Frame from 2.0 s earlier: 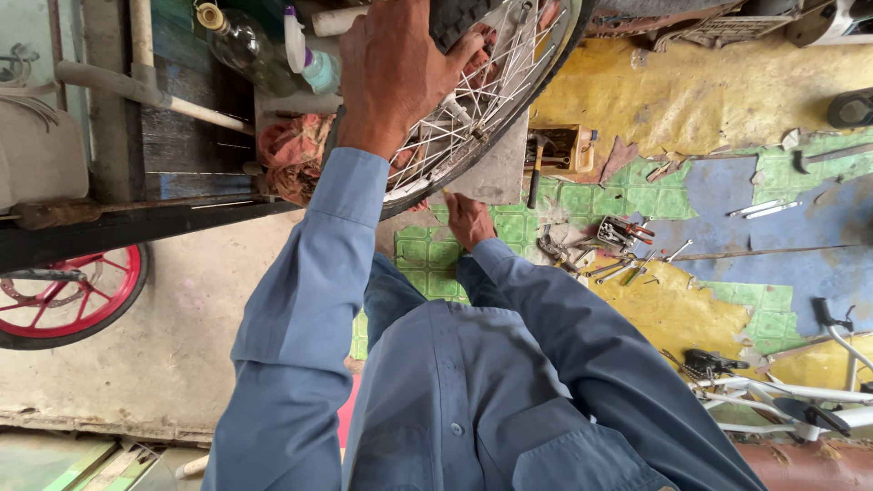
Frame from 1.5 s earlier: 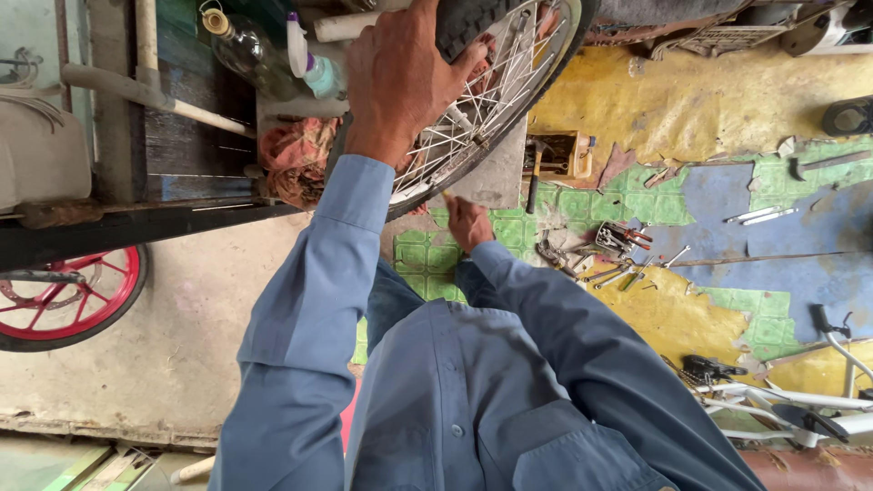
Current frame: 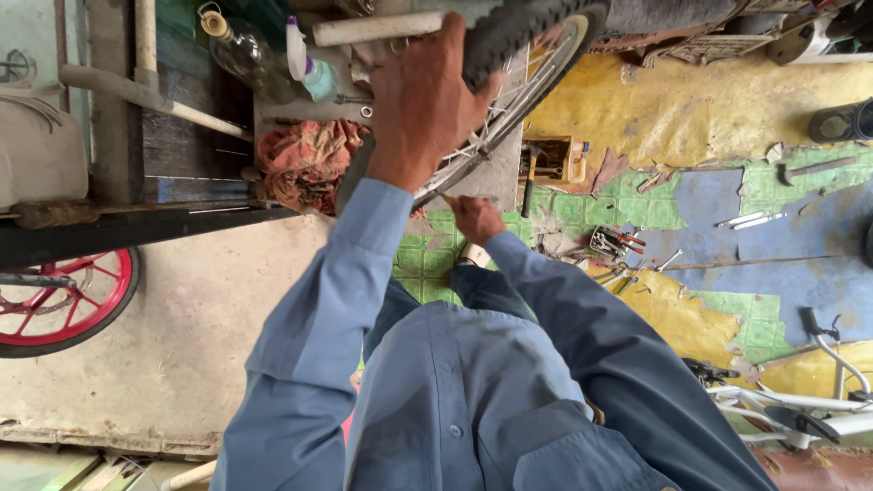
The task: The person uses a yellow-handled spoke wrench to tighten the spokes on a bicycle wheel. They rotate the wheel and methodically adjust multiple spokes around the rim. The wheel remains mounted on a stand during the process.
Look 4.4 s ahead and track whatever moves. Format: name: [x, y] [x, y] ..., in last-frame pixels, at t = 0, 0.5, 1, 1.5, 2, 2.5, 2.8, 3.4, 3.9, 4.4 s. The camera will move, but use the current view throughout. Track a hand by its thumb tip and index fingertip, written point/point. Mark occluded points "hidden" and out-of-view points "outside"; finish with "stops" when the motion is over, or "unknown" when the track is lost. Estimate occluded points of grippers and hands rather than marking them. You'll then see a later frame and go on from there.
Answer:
spoked bicycle wheel with black tire: [468, 101] [479, 108] [490, 99] [475, 122] [458, 124] [456, 118] [459, 123] [475, 116] [494, 109] [497, 91]
yellow-handled tool: [449, 200] [459, 189] [598, 121] [570, 36] [568, 29] [569, 21] [569, 28] [600, 15] [664, 41] [453, 200]
left hand: [499, 74]/[458, 30] [520, 89]/[477, 53] [528, 96]/[479, 53] [344, 183]/[319, 146] [334, 395]/[327, 392] [346, 379]/[332, 371] [337, 381]/[319, 371] [410, 199]/[388, 179] [450, 149]/[419, 108] [487, 96]/[449, 45]
right hand: [447, 192]/[449, 204] [448, 182]/[446, 189] [568, 122]/[584, 85] [545, 32]/[552, 11] [543, 23]/outside [545, 14]/outside [543, 22]/outside [585, 17]/outside [652, 49]/[637, 39] [458, 198]/[457, 195]

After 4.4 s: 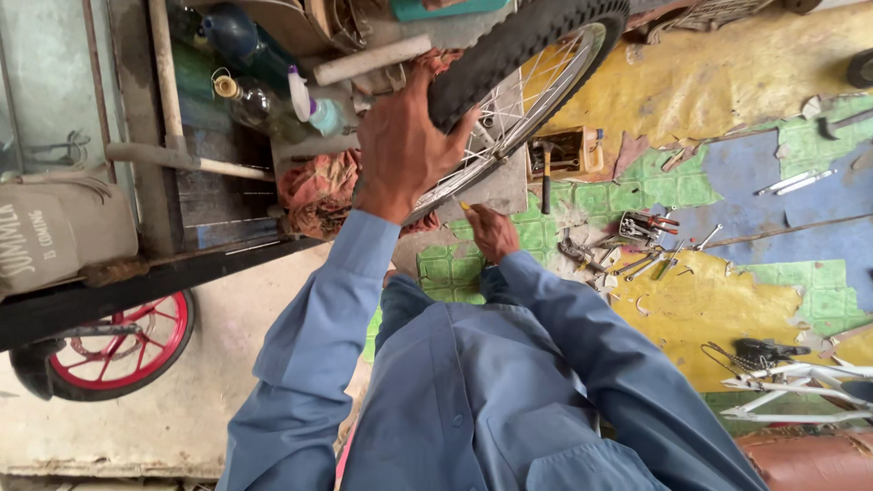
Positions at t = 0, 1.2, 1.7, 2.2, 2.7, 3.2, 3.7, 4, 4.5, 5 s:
spoked bicycle wheel with black tire: [484, 102] [477, 105] [478, 101] [481, 101] [489, 107] [497, 111] [498, 115] [500, 115] [502, 116] [493, 112]
left hand: [475, 109]/[432, 68] [473, 47]/[423, 13] [480, 45]/[429, 14] [480, 71]/[438, 33] [485, 98]/[448, 60] [501, 120]/[463, 83] [504, 128]/[466, 84] [505, 131]/[462, 79] [511, 130]/[469, 93] [497, 117]/[453, 78]
right hand: [470, 206]/[470, 203] [452, 198]/[454, 193] [454, 198]/[455, 193] [457, 196]/[457, 196] [459, 196]/[457, 195] [460, 198]/[467, 209] [457, 196]/[456, 188] [456, 197]/[456, 186] [463, 197]/[462, 190] [458, 194]/[461, 201]

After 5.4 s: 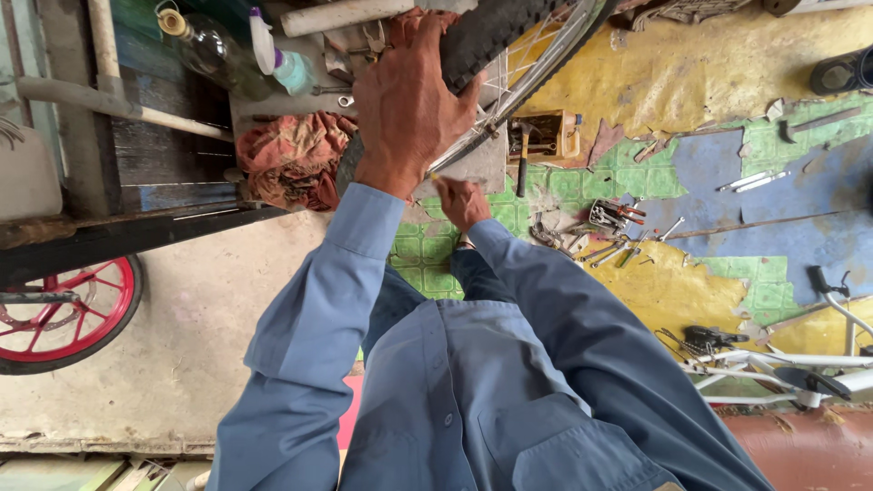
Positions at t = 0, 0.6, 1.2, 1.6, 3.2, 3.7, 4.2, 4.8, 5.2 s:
spoked bicycle wheel with black tire: [476, 76] [473, 76] [472, 76] [474, 79] [446, 74] [446, 77] [447, 77] [453, 72] [450, 69]
yellow-handled tool: [436, 179] [432, 179] [440, 178] [437, 178] [445, 178] [455, 168] [450, 165] stops
left hand: [479, 73]/[446, 13] [476, 68]/[442, 13] [475, 64]/[433, 14] [481, 66]/[442, 12] [460, 1]/outside [454, 10]/outside [454, 17]/outside [460, 43]/[409, 8] [459, 41]/[407, 6]
right hand: [434, 174]/[433, 174] [430, 169]/[428, 164] [431, 173]/[429, 168] [428, 167]/[428, 172] [435, 166]/[436, 160] [443, 156]/[443, 152] [438, 154]/[440, 146] [431, 149]/[430, 156] [441, 154]/[441, 189]

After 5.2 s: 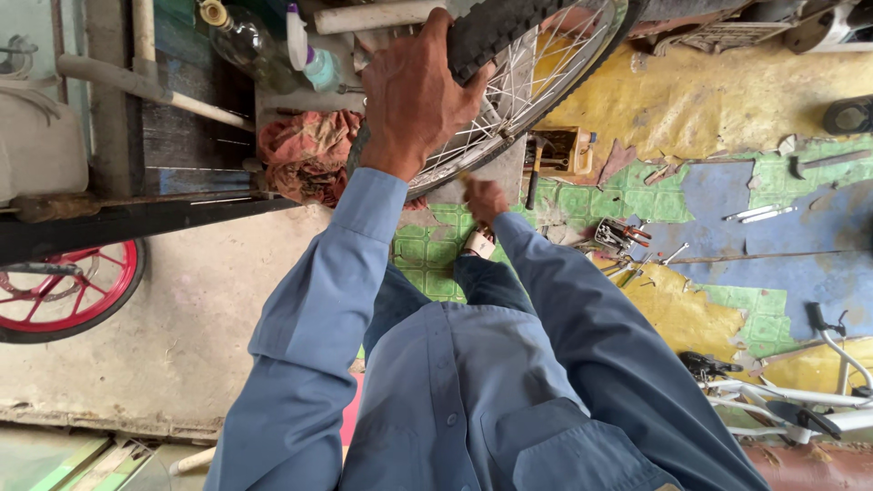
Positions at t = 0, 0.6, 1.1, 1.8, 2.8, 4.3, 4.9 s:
spoked bicycle wheel with black tire: [484, 85] [492, 88] [507, 93] [481, 89] [479, 93] [481, 87] [502, 97]
left hand: [497, 58]/[450, 20] [504, 76]/[470, 18] [524, 109]/[488, 48] [495, 58]/[449, 12] [494, 37]/outside [493, 55]/[447, 9] [514, 105]/[477, 60]
right hand: [460, 163]/[456, 197] [460, 163]/[457, 185] [454, 176]/[447, 161] [459, 165]/[456, 182] [472, 160]/[460, 191] [461, 161]/[460, 180] [462, 169]/[472, 177]

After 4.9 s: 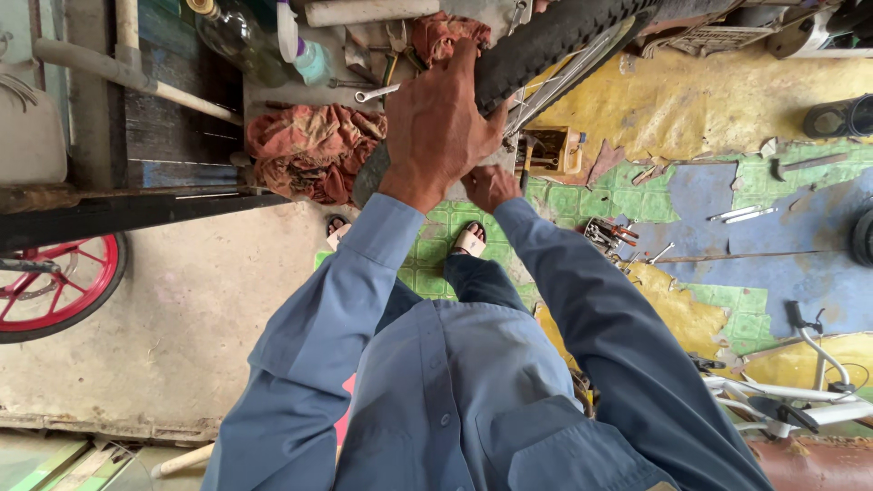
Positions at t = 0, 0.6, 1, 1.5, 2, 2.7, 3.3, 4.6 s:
left hand: [508, 101]/[471, 55] [501, 93]/[464, 53] [504, 98]/[469, 47] [503, 92]/[464, 47] [492, 72]/[455, 19] [499, 81]/[473, 22] [508, 98]/[477, 32] [511, 73]/[479, 22]

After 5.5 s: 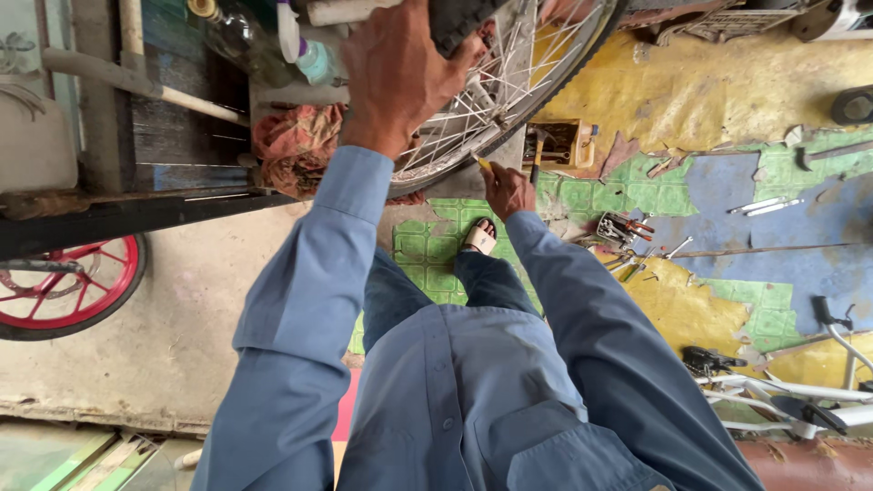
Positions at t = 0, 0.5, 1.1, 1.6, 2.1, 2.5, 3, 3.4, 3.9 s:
spoked bicycle wheel with black tire: [475, 82] [476, 83] [471, 82] [483, 77] [491, 74] stops
left hand: [486, 29]/outside [489, 33]/outside [481, 18]/outside [493, 54]/[449, 9] [499, 63]/[465, 19] [499, 69]/[469, 19] stops
right hand: [472, 158]/[476, 154] [473, 159]/[476, 155] [476, 154]/[479, 148] [475, 148]/[474, 150] [475, 147]/[477, 148] [474, 147]/[475, 148] [477, 145]/[475, 151] [478, 145]/[470, 175] [474, 152]/[475, 167]

